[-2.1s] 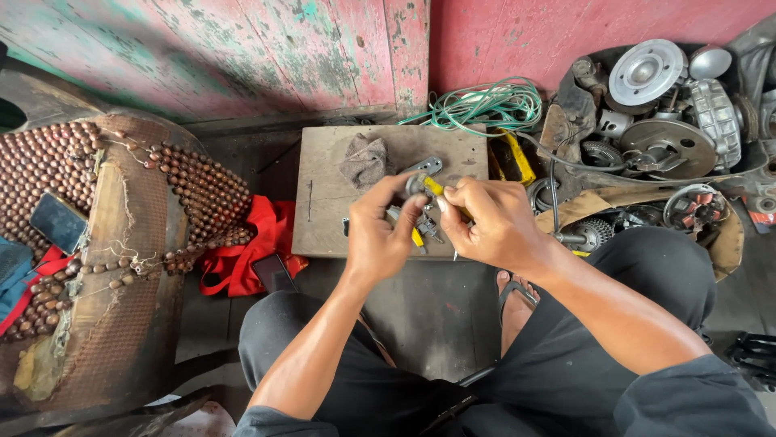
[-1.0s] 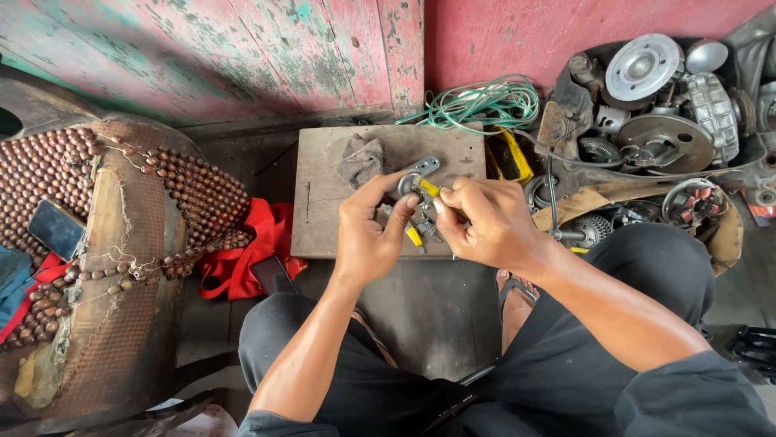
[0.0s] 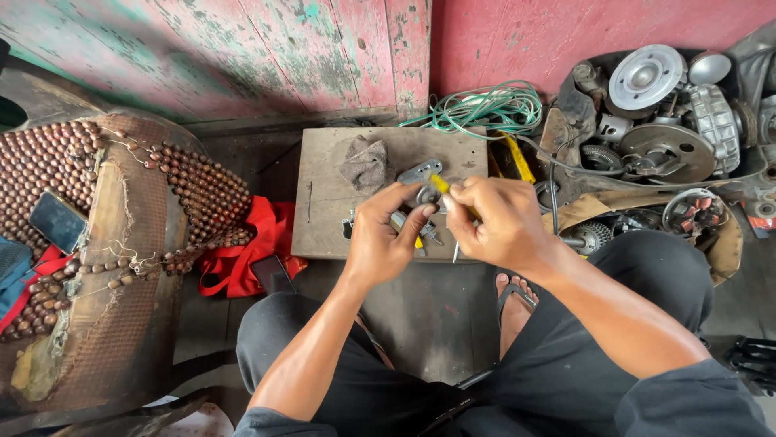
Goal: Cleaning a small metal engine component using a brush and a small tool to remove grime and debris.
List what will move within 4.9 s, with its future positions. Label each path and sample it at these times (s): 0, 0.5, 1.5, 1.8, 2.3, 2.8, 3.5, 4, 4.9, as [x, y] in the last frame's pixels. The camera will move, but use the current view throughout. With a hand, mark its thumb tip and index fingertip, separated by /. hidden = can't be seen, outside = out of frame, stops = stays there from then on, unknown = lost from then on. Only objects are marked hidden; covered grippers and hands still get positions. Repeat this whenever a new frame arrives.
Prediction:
yellow-handled wire brush: [464, 206] [512, 178] [482, 196] [475, 204] [471, 208] [469, 209] [507, 184] [483, 201] [507, 160]
left hand: [431, 207]/[431, 190] [430, 201]/[425, 171] [424, 199]/[422, 203] [421, 198]/[423, 201] [424, 201]/[426, 201] [424, 201]/[430, 198] [427, 198]/[430, 202] [418, 200]/[420, 204] [427, 205]/[429, 213]
right hand: [453, 188]/[457, 201] [487, 163]/[494, 163] [456, 190]/[462, 196] [447, 194]/[457, 203] [447, 201]/[453, 210] [446, 203]/[455, 210] [480, 171]/[484, 170] [458, 195]/[460, 199] [495, 160]/[495, 156]

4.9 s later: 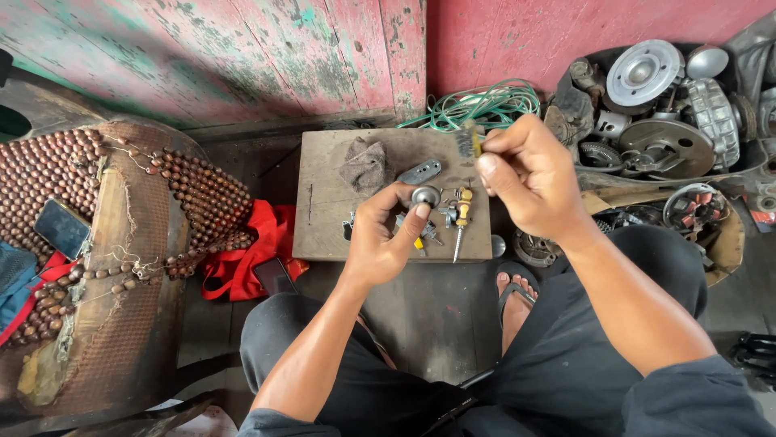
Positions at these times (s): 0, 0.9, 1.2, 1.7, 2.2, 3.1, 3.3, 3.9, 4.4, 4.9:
yellow-handled wire brush: [500, 159] [485, 188] [474, 187] [467, 192] [466, 197] [462, 201] [466, 213] [461, 208] [478, 190] [477, 187]
small round metal cap: [426, 197] [420, 191] [417, 186] [412, 187] [411, 185] [411, 186] [408, 181] [402, 181] [420, 183] [407, 182]
left hand: [421, 205]/[424, 213] [422, 202]/[414, 189] [417, 195]/[415, 171] [412, 194]/[413, 170] [410, 192]/[409, 168] [407, 192]/[406, 162] [403, 191]/[398, 159] [402, 191]/[390, 162] [415, 192]/[410, 162] [412, 190]/[387, 157]
right hand: [488, 160]/[488, 155] [452, 181]/[454, 170] [447, 185]/[450, 179] [438, 191]/[447, 192] [439, 193]/[449, 202] [449, 192]/[454, 196] [445, 199]/[449, 208] [437, 196]/[441, 200] [463, 176]/[463, 170] [448, 182]/[451, 175]

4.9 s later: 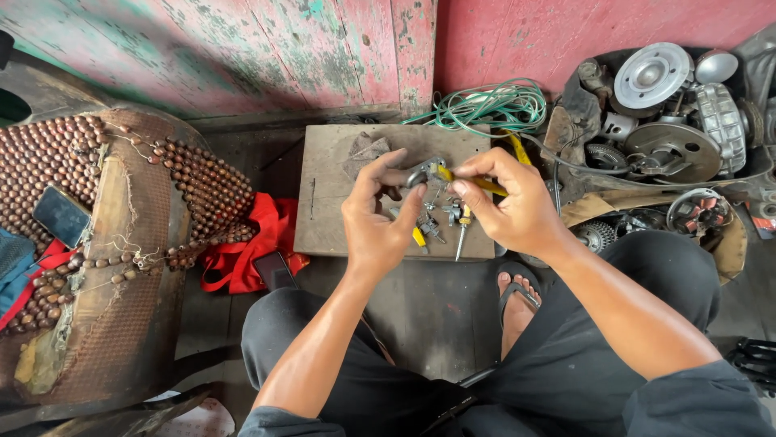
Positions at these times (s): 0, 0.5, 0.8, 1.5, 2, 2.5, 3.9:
yellow-handled wire brush: [489, 186] [483, 180] [486, 175] [509, 179] [494, 171] [509, 156] [497, 166]
small round metal cap: [417, 178] [423, 187] [427, 188] [428, 185] [434, 191] [425, 186] [431, 184]
left hand: [422, 187]/[398, 152] [427, 192]/[405, 160] [427, 195]/[408, 163] [434, 196]/[409, 162] [439, 197]/[415, 168] [427, 195]/[413, 171] [434, 195]/[409, 166]
right hand: [459, 180]/[462, 172] [462, 180]/[466, 183] [460, 182]/[466, 189] [482, 166]/[486, 166] [464, 180]/[472, 191] [483, 160]/[487, 165] [465, 173]/[474, 179]

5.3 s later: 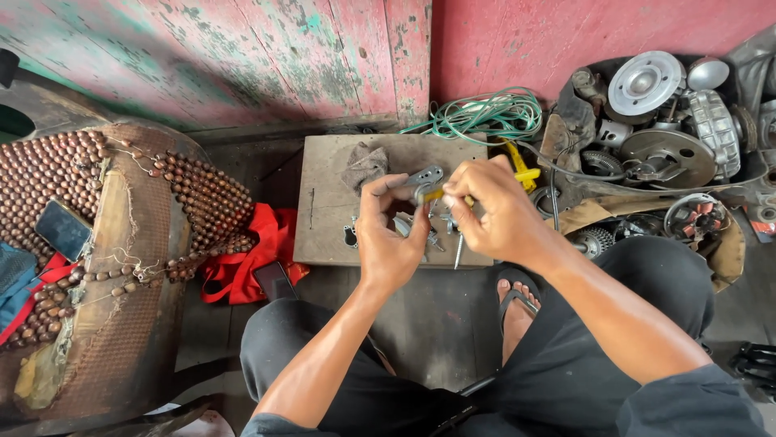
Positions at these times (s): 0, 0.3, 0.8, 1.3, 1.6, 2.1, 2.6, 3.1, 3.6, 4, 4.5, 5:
yellow-handled wire brush: [483, 186] [487, 177] [487, 182] [497, 179] [481, 194] [471, 211] [469, 211] [462, 211] [498, 182] [485, 193] [483, 195] [493, 184]
left hand: [423, 206]/[403, 180] [428, 202]/[408, 177] [430, 203]/[412, 180] [429, 204]/[406, 179] [421, 201]/[398, 178] [425, 203]/[403, 181] [426, 206]/[402, 181] [409, 198]/[383, 177] [414, 197]/[408, 171] [401, 186]/[421, 181] [400, 188]/[417, 177] [425, 207]/[410, 168]
right hand: [451, 195]/[453, 205] [454, 183]/[463, 192] [451, 189]/[461, 195] [463, 177]/[467, 184] [450, 189]/[456, 198] [451, 197]/[456, 207] [451, 199]/[456, 209] [444, 201]/[451, 208] [475, 165]/[480, 165] [465, 177]/[468, 176] [461, 181]/[465, 179] [468, 173]/[472, 171]

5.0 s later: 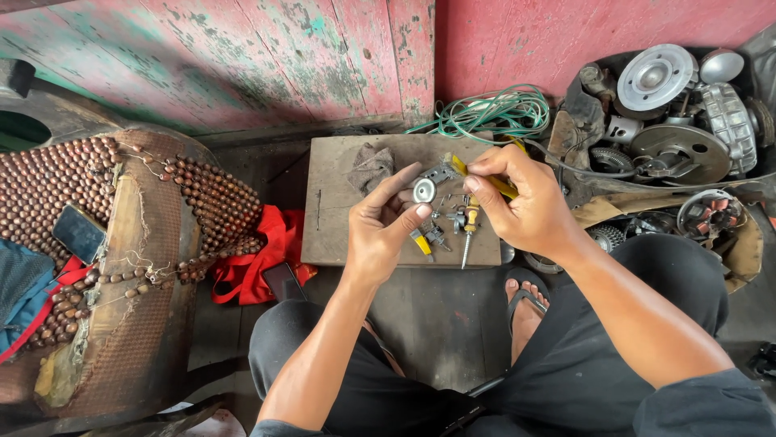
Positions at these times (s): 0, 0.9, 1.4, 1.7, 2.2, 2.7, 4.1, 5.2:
yellow-handled wire brush: [497, 185] [493, 163] [478, 196] [482, 201] [484, 197] [481, 195] [481, 196] [526, 200]
small round metal cap: [423, 191] [408, 187] [381, 181] [374, 172] [371, 167] [368, 172] [358, 182] [422, 217]
left hand: [430, 209]/[414, 169] [398, 194]/[410, 168] [370, 190]/[383, 164] [365, 182]/[376, 159] [363, 176]/[373, 155] [360, 180]/[373, 159] [343, 184]/[367, 162] [408, 217]/[431, 205]
right hand: [472, 174]/[476, 171] [475, 160]/[481, 153] [460, 201]/[467, 189] [462, 211]/[465, 203] [462, 209]/[467, 204] [467, 208]/[467, 207] [472, 204]/[464, 200] [480, 201]/[480, 194]

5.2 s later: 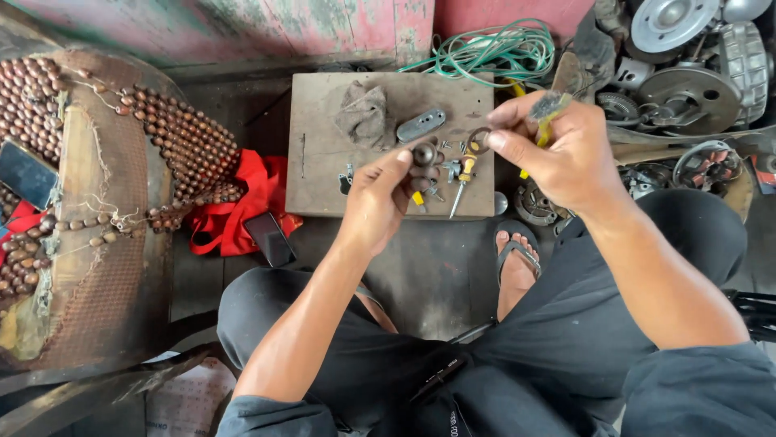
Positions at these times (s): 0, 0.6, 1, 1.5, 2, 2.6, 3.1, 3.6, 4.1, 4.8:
yellow-handled wire brush: [542, 134] [533, 141] [528, 139] [528, 137] [588, 136] [650, 124] [642, 120] [603, 143] [531, 161] [505, 168]
small round metal cap: [423, 154] [466, 151] [463, 152] [470, 147] [542, 123] [607, 98] [607, 88] [563, 109] [489, 136] [468, 144]
thin dark gasket ring: [479, 141] [466, 151] [463, 152] [502, 137] [542, 123] [607, 98] [607, 88] [563, 109] [489, 136] [468, 144]
small cast metal valve body: [452, 169] [452, 169] [452, 169] [452, 169] [452, 169] [452, 169] [452, 169] [457, 142] [430, 143] [443, 152]
left hand: [407, 154]/[433, 142] [446, 156]/[463, 140] [448, 155]/[465, 140] [455, 151]/[464, 139] [484, 137]/[481, 143] [448, 188]/[455, 160] [452, 183]/[454, 155] [473, 170]/[459, 119] [452, 166]/[434, 115] [465, 176]/[440, 110]
right hand: [491, 136]/[491, 128] [483, 149]/[485, 137] [477, 140]/[481, 127] [485, 138]/[479, 139] [547, 116]/[560, 122] [616, 91]/[629, 106] [611, 76]/[612, 89] [573, 95]/[577, 101] [501, 129]/[505, 127] [483, 144]/[479, 132]

